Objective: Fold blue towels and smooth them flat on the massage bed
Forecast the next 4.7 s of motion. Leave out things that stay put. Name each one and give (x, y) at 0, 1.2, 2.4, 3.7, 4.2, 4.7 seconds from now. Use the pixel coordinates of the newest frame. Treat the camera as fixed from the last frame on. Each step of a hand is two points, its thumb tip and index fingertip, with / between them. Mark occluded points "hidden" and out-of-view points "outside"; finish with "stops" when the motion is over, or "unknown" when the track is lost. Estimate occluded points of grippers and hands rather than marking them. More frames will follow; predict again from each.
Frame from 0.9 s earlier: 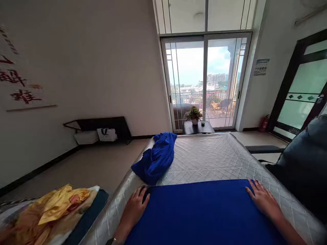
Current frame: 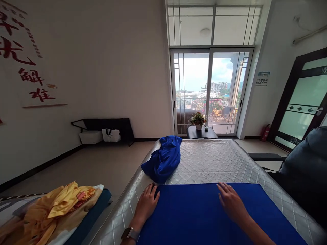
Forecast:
left hand: (159, 192)/(157, 186) (159, 191)/(157, 185) outside/(145, 229) unknown
right hand: (220, 194)/(217, 185) (249, 193)/(252, 184) (256, 200)/(254, 189) (274, 242)/(267, 216) (278, 243)/(273, 214) (281, 237)/(274, 212)

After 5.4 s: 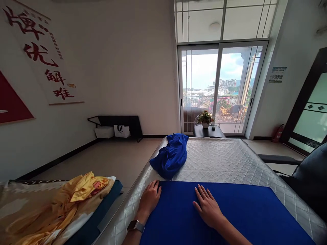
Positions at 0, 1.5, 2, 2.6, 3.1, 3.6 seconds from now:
right hand: (193, 201)/(195, 188) (263, 200)/(261, 192) (239, 193)/(236, 184) (216, 196)/(218, 185) (262, 202)/(259, 193) (263, 198)/(260, 190)

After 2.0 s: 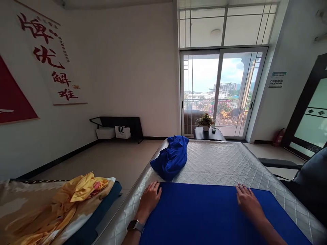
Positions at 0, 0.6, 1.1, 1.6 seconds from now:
right hand: (239, 196)/(236, 187) (216, 199)/(218, 187) (263, 206)/(260, 198) (263, 202)/(260, 194)

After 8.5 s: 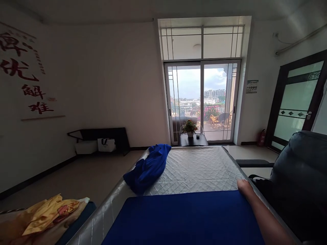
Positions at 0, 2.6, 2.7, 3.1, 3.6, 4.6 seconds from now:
flat folded blue towel: hidden (138, 237) (132, 240) outside (137, 237) (175, 228)

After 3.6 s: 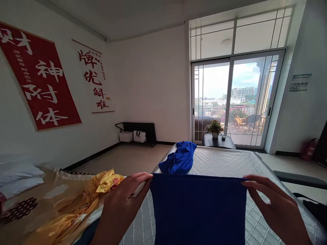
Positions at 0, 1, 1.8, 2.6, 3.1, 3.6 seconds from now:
flat folded blue towel: (199, 214) (231, 218) (232, 217) hidden hidden (225, 223)
left hand: (153, 182)/(153, 178) (175, 184)/(182, 183) (191, 211)/(201, 210) unknown
right hand: (250, 191)/(242, 183) (294, 197)/(288, 187) (225, 167)/(217, 158) unknown

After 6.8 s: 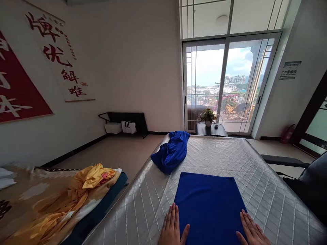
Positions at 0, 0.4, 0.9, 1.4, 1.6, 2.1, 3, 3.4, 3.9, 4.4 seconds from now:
left hand: (185, 224)/(179, 206) (183, 223)/(177, 207) (229, 207)/(223, 189) (194, 193)/(186, 181) (193, 192)/(184, 181) (191, 192)/(183, 181) (232, 189)/(225, 179) (220, 188)/(214, 176) (213, 185)/(206, 174) (205, 182)/(197, 172)
right hand: (237, 234)/(236, 216) (226, 200)/(230, 188) (228, 201)/(230, 189) (228, 201)/(231, 189) (228, 200)/(231, 188) (226, 188)/(228, 179) stops

